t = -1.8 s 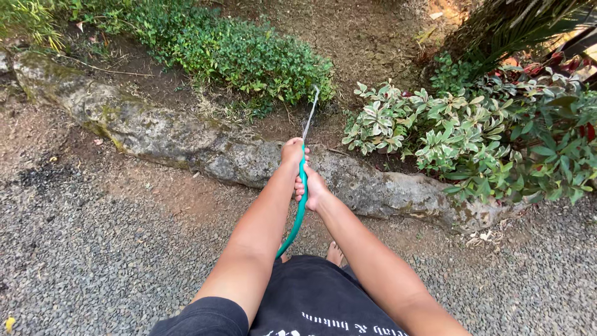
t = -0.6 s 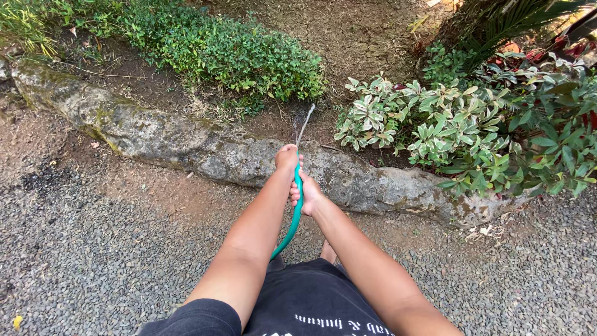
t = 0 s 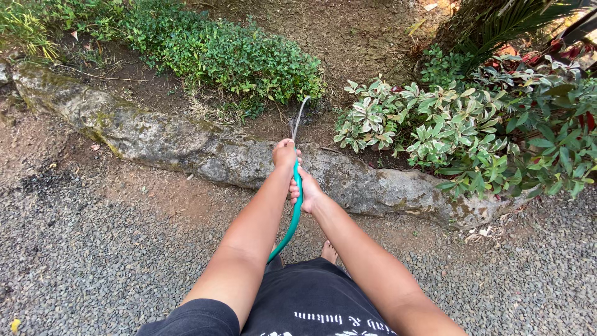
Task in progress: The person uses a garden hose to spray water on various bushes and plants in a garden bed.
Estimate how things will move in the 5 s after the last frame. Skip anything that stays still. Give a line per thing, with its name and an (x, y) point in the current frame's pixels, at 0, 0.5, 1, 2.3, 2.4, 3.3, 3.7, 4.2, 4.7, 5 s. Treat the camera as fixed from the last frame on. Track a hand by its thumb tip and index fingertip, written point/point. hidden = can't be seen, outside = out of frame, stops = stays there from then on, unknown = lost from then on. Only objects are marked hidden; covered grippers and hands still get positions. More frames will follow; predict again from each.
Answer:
green garden hose: (298, 198) (299, 198) (299, 199) (294, 189) (294, 189) (295, 182) (283, 177) (283, 181) stops
left hand: (292, 141)/(293, 141) (290, 142)/(292, 141) (289, 142)/(291, 142) (278, 132)/(279, 132) (277, 132)/(278, 131) (273, 126)/(275, 125) (262, 121)/(265, 119) (257, 124)/(259, 122) (263, 128)/(265, 127) (261, 130)/(263, 129)
right hand: (300, 165)/(297, 182) (299, 166)/(296, 183) (299, 167)/(296, 184) (290, 157)/(289, 175) (290, 156)/(289, 175) (287, 152)/(288, 170) (280, 150)/(275, 169) (272, 148)/(275, 171) stops

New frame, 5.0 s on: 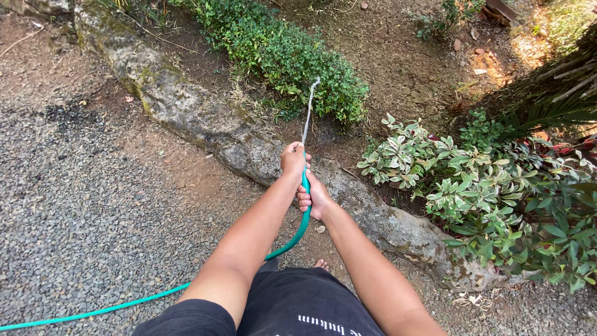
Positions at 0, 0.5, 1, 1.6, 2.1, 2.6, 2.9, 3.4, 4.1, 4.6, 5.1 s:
green garden hose: (308, 201) (302, 202) (287, 194) (280, 192) (272, 183) (262, 171) (273, 177) (296, 191) (277, 185) (296, 195) (307, 201)
left hand: (301, 145)/(302, 144) (287, 142)/(289, 141) (268, 131)/(269, 130) (261, 130)/(263, 129) (248, 119)/(251, 118) (231, 99)/(234, 97) (248, 109)/(250, 108) (280, 129)/(283, 128) (250, 121)/(251, 120) (276, 134)/(278, 133) (296, 139)/(297, 138)
right hand: (309, 169)/(307, 189) (298, 166)/(298, 187) (280, 155)/(282, 178) (273, 154)/(274, 177) (262, 144)/(265, 167) (250, 127)/(254, 151) (263, 135)/(266, 159) (292, 154)/(292, 175) (266, 147)/(270, 169) (290, 159)/(291, 182) (306, 164)/(306, 186)

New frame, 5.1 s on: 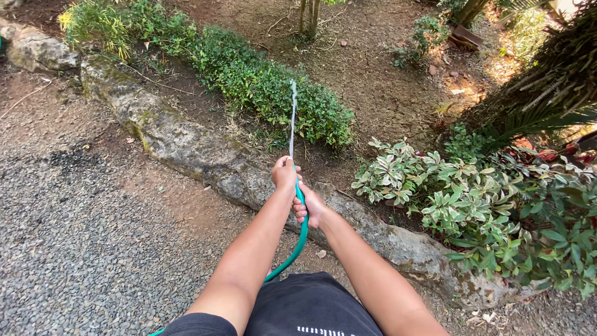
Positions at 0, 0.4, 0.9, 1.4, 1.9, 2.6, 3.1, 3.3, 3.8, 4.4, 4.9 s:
green garden hose: (305, 216) (287, 214) (267, 210) (264, 202) (294, 212) (317, 237) (319, 242) (321, 242) (322, 238) (315, 235) (295, 201)
left hand: (290, 158)/(291, 157) (263, 156)/(265, 154) (236, 151)/(238, 149) (235, 144)/(238, 142) (280, 157)/(282, 157) (313, 181)/(315, 183) (319, 185)/(321, 186) (320, 187)/(322, 187) (320, 188)/(322, 188) (315, 185)/(317, 186) (287, 145)/(290, 145)
right hand: (301, 180)/(302, 201) (277, 178)/(281, 199) (252, 173)/(258, 194) (249, 164)/(255, 186) (288, 176)/(288, 195) (321, 200)/(318, 218) (326, 206)/(323, 224) (328, 207)/(324, 225) (327, 207)/(324, 225) (322, 203)/(317, 222) (295, 163)/(293, 182)

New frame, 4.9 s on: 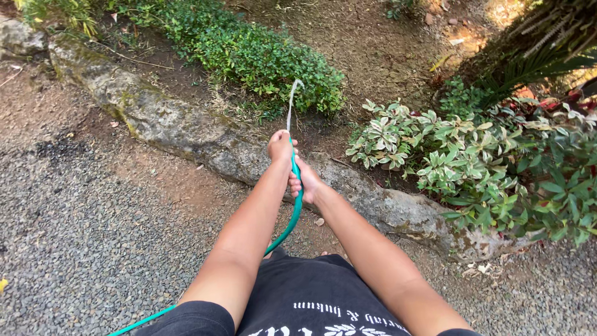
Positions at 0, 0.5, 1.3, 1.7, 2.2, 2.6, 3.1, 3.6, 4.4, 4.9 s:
green garden hose: (299, 193) (282, 181) (272, 182) (277, 182) (293, 189) (282, 183) (276, 183) (277, 184) (294, 196) (311, 201)
left hand: (286, 132)/(288, 131) (263, 121)/(266, 120) (245, 123)/(248, 121) (254, 123)/(257, 120) (280, 132)/(282, 131) (253, 123)/(256, 122) (246, 122)/(248, 121) (253, 127)/(256, 126) (282, 142)/(286, 142) (299, 146)/(301, 145)
right hand: (297, 154)/(297, 175) (273, 142)/(276, 163) (256, 144)/(261, 165) (265, 143)/(268, 164) (287, 153)/(288, 174) (269, 145)/(274, 166) (262, 145)/(267, 167) (266, 148)/(269, 169) (289, 162)/(288, 183) (309, 170)/(311, 190)

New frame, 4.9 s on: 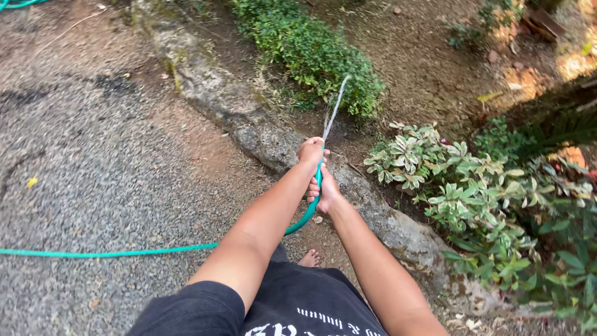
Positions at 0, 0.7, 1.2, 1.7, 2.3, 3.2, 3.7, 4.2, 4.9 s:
green garden hose: (316, 194) (322, 225) (315, 263) (330, 275) (369, 303) (377, 303) (388, 303) (417, 311) (421, 306)
left hand: (322, 140)/(324, 140) (320, 166)/(324, 166) (327, 200)/(330, 200) (351, 213)/(354, 215) (388, 231)/(389, 230) (389, 240)/(389, 240) (393, 238)/(394, 235) (418, 246)/(417, 243) (424, 243)/(423, 240)
right hand: (322, 162)/(318, 182) (324, 195)/(320, 218) (323, 233)/(313, 255) (347, 247)/(335, 268) (395, 270)/(384, 293) (397, 275)/(388, 293) (402, 270)/(395, 291) (430, 278)/(425, 301) (433, 275)/(428, 296)

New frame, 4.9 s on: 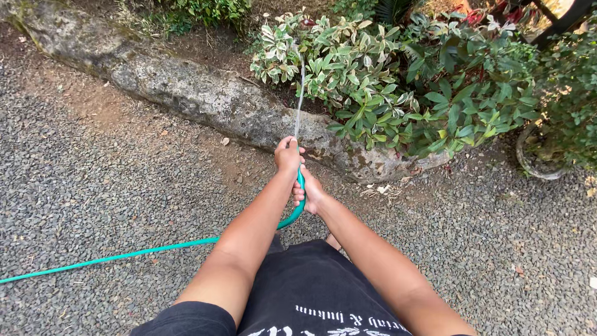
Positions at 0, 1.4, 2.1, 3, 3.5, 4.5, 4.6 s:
green garden hose: (302, 197) (323, 154) (323, 144) (360, 139) (434, 125) (322, 148) (321, 145)
left hand: (295, 140)/(297, 138) (323, 102)/(324, 97) (319, 98)/(320, 91) (324, 165)/(323, 168) (410, 149)/(404, 170) (320, 91)/(323, 84) (317, 89)/(320, 82)
right hand: (303, 165)/(300, 185) (331, 127)/(322, 150) (330, 122)/(325, 146) (374, 104)/(365, 135) (470, 55)/(456, 90) (331, 121)/(327, 152) (331, 119)/(328, 150)

